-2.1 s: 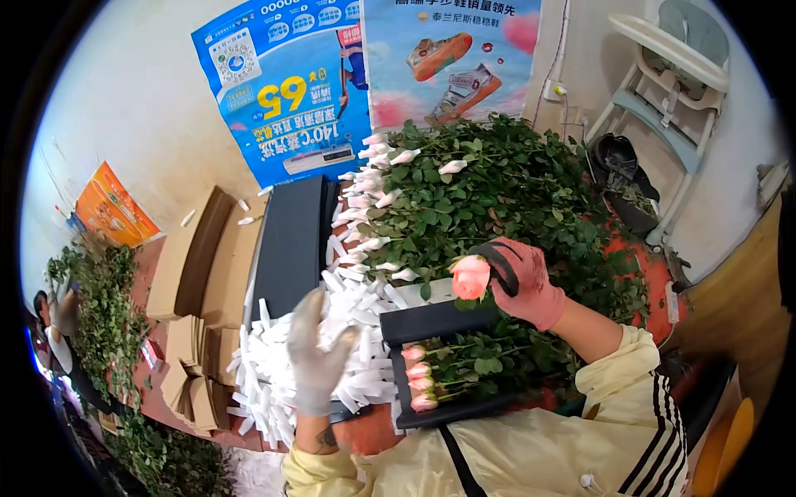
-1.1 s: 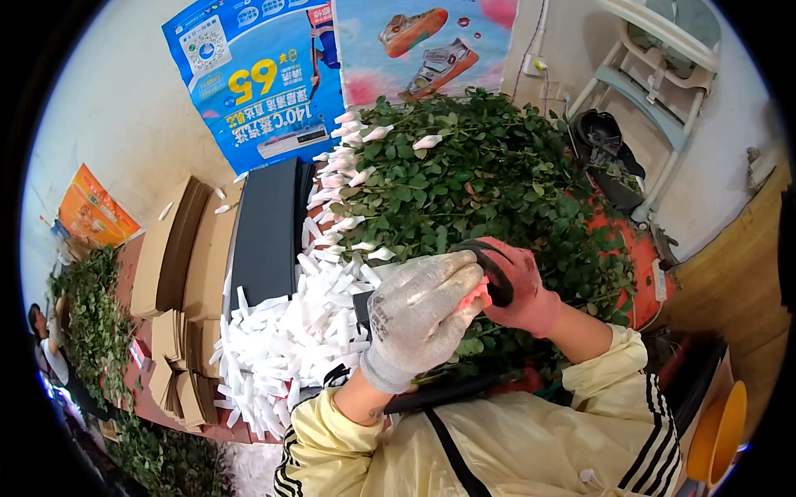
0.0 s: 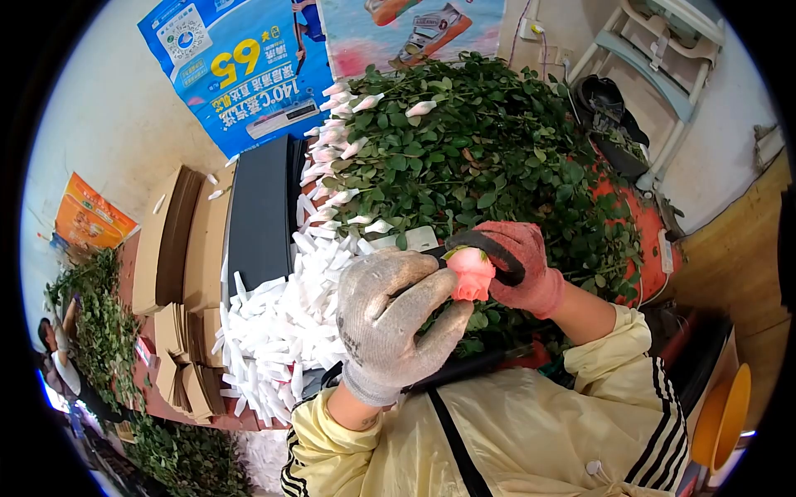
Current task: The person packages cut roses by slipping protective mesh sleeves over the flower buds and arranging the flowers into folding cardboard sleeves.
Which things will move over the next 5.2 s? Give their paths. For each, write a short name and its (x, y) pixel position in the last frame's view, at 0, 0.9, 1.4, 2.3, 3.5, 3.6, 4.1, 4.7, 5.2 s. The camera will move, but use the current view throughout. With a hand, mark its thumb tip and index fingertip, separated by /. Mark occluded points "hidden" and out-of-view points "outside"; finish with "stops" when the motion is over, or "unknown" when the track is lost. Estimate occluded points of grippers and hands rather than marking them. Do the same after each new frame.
pink rose with leafy stem: (470, 273) (757, 204) (629, 488) hidden hidden hidden hidden hidden hidden
pink rose with leafy stem: hidden hidden hidden hidden (737, 82) (727, 58) (381, 286) (411, 277) (449, 290)
white mesh bud sleeve: hidden hidden hidden hidden hidden hidden (364, 322) (245, 407) hidden
left hand: (457, 304)/(452, 281) (427, 371)/(432, 336) (434, 379)/(447, 350) (424, 385)/(421, 368) (377, 376)/(374, 355) (374, 370)/(364, 342) (374, 327)/(344, 288) (242, 417)/(241, 398) (432, 341)/(391, 275)

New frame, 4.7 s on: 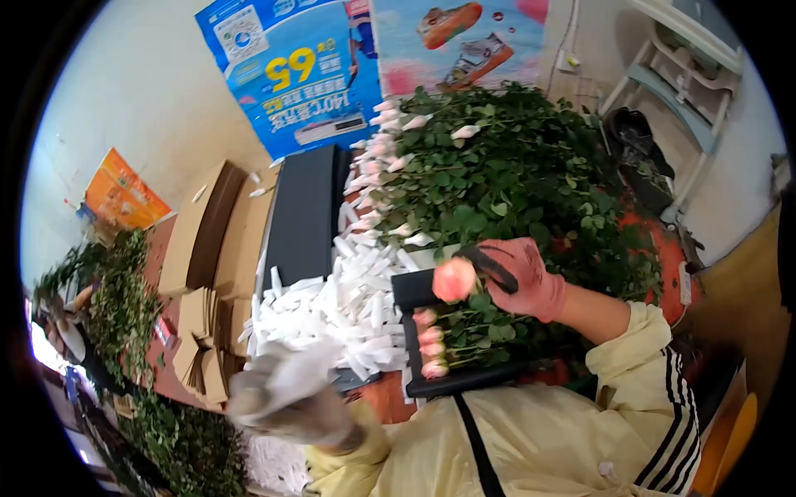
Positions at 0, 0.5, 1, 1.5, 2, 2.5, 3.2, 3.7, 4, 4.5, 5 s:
pink rose with leafy stem: (455, 280) (488, 294) (496, 309) (565, 217) (430, 298) (424, 314) stops
row of pink roses: (448, 342) (448, 342) (448, 342) (448, 342) hidden hidden (438, 347) (437, 344) (432, 342) stops
left hand: (297, 380)/(299, 361) (477, 329)/(451, 264) (495, 319)/(486, 283) (452, 346)/(440, 316) (463, 355)/(438, 319) (470, 356)/(441, 321) (424, 342)/(424, 328) (435, 359)/(434, 351) (450, 391)/(441, 366) (453, 389)/(448, 371) (459, 385)/(444, 359)
right hand: (485, 288)/(467, 262) (501, 297)/(488, 268) (505, 292)/(494, 263) (594, 233)/(595, 210) (468, 312)/(460, 307) (459, 314)/(431, 308) (461, 349)/(455, 340) (457, 365)/(459, 353) (461, 357)/(462, 345) (454, 349)/(452, 343) (456, 345)/(452, 327)

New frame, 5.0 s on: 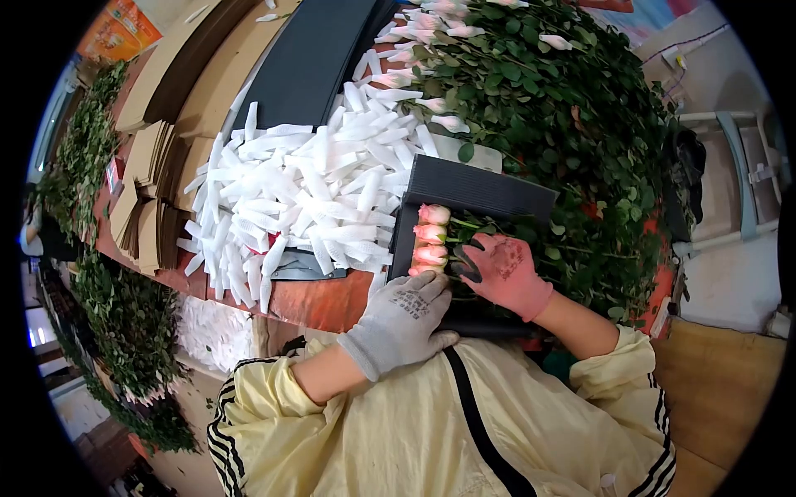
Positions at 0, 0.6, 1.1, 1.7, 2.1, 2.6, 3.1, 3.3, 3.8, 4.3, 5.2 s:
black corrugated wrapping sheet: (473, 242) (473, 242) (473, 242) (473, 242) (469, 257) (466, 301) (478, 252) (468, 250) (459, 252) stops
row of pink roses: (435, 255) (437, 242) (437, 238) (447, 269) (447, 269) (447, 269) hidden hidden hidden hidden hidden
left hand: (454, 335)/(444, 291) (459, 308)/(447, 272) (457, 300)/(444, 268) (321, 231)/(318, 202) (383, 325)/(385, 318) (382, 339)/(382, 343) (435, 337)/(443, 299) (432, 325)/(440, 285) (410, 212)/(398, 207) (308, 272)/(318, 245) (342, 316)/(357, 306)
right hand: (462, 276)/(463, 251) (458, 268)/(458, 246) (461, 252)/(469, 242) (491, 275)/(493, 240) (539, 331)/(552, 303) (529, 384)/(505, 362) (574, 234)/(561, 244) (562, 228)/(550, 249) (462, 258)/(462, 258) (502, 235)/(489, 226) (489, 241)/(492, 239)

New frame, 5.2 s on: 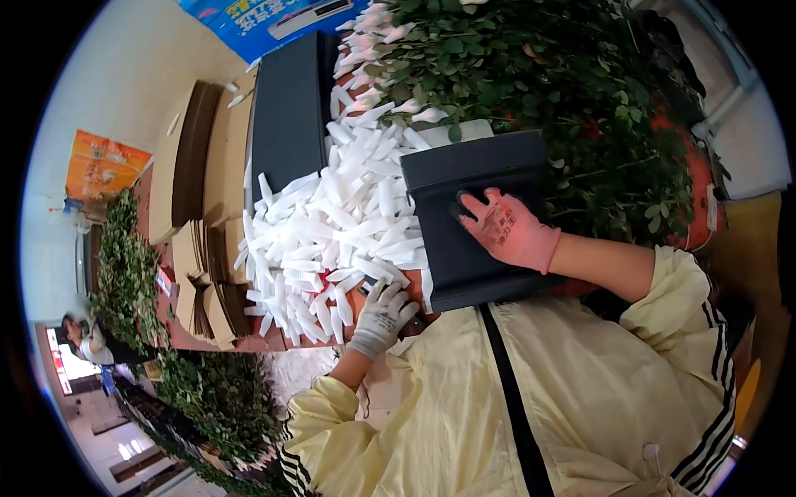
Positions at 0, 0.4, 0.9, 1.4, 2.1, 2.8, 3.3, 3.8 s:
black plier stapler: (377, 287) (343, 236) (363, 195) (366, 198) (370, 295) stops
small brown cardboard piece: hidden hidden hidden hidden hidden (187, 312) (191, 311) (306, 259)
left hand: (404, 319)/(414, 306) (323, 250)/(310, 220) (368, 209)/(331, 182) (365, 193)/(337, 179) (412, 290)/(407, 263) (231, 324)/(202, 332) (208, 325)/(182, 333) (276, 326)/(311, 275)
right hand: (494, 201)/(496, 198) (489, 198)/(491, 198) (483, 194)/(487, 201) (480, 191)/(481, 198) (478, 224)/(461, 212) (488, 233)/(453, 206) (483, 231)/(451, 208) (475, 242)/(450, 207)

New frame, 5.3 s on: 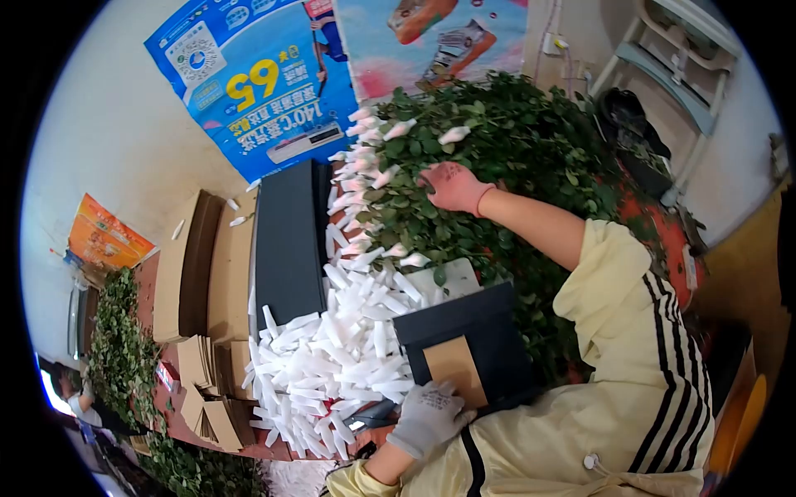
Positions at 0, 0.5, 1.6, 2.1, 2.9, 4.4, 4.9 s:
small brown cardboard piece: (454, 372) (452, 365) (468, 386) stops
bunch of mesh-sleeved roses: (429, 168) (417, 168) (479, 97) (482, 104) (497, 143) (485, 375) (487, 378)
left hand: (473, 413)/(456, 407) (461, 409)/(456, 395) (479, 118)/(449, 102) (453, 127)/(447, 128) (524, 167)/(505, 143) (445, 386)/(443, 364) (433, 396)/(428, 376)
right hand: (426, 198)/(427, 184) (413, 199)/(410, 187) (512, 129)/(504, 116) (541, 114)/(513, 112) (531, 133)/(510, 126) (538, 381)/(525, 346) (517, 399)/(505, 393)

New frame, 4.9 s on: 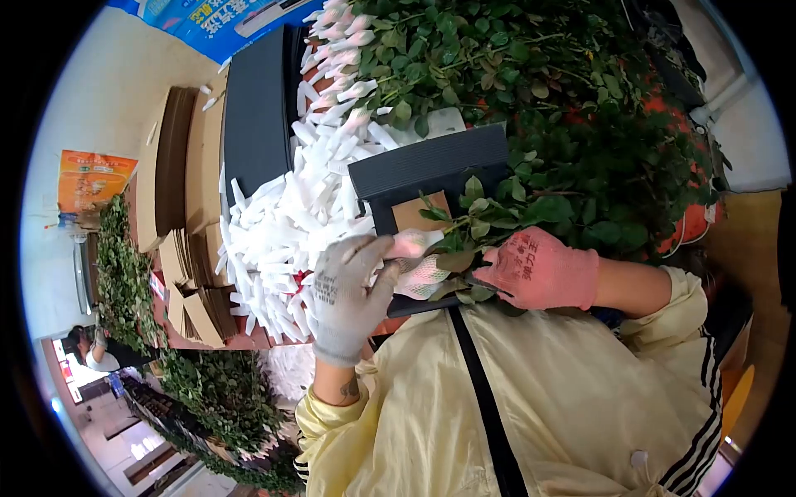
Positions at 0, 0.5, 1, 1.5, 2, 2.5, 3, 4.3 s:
bunch of mesh-sleeved roses: (460, 248) (445, 246) (443, 249) (449, 236) (445, 242) (445, 240) (443, 240) (452, 238)
white mesh bud sleeve: (416, 288) (416, 288) (416, 288) (416, 288) (416, 288) (416, 288) (416, 288) (324, 297)
left hand: (391, 268)/(385, 241) (402, 278)/(400, 250) (396, 255)/(396, 237) (414, 265)/(417, 251) (407, 273)/(414, 259) (390, 253)/(395, 242) (406, 254)/(394, 247) (335, 298)/(328, 288)
right hand: (502, 286)/(487, 275) (484, 274)/(461, 243) (473, 269)/(449, 243) (471, 261)/(446, 242) (477, 279)/(471, 262) (465, 282)/(467, 276) (458, 278)/(453, 269) (464, 278)/(464, 270)

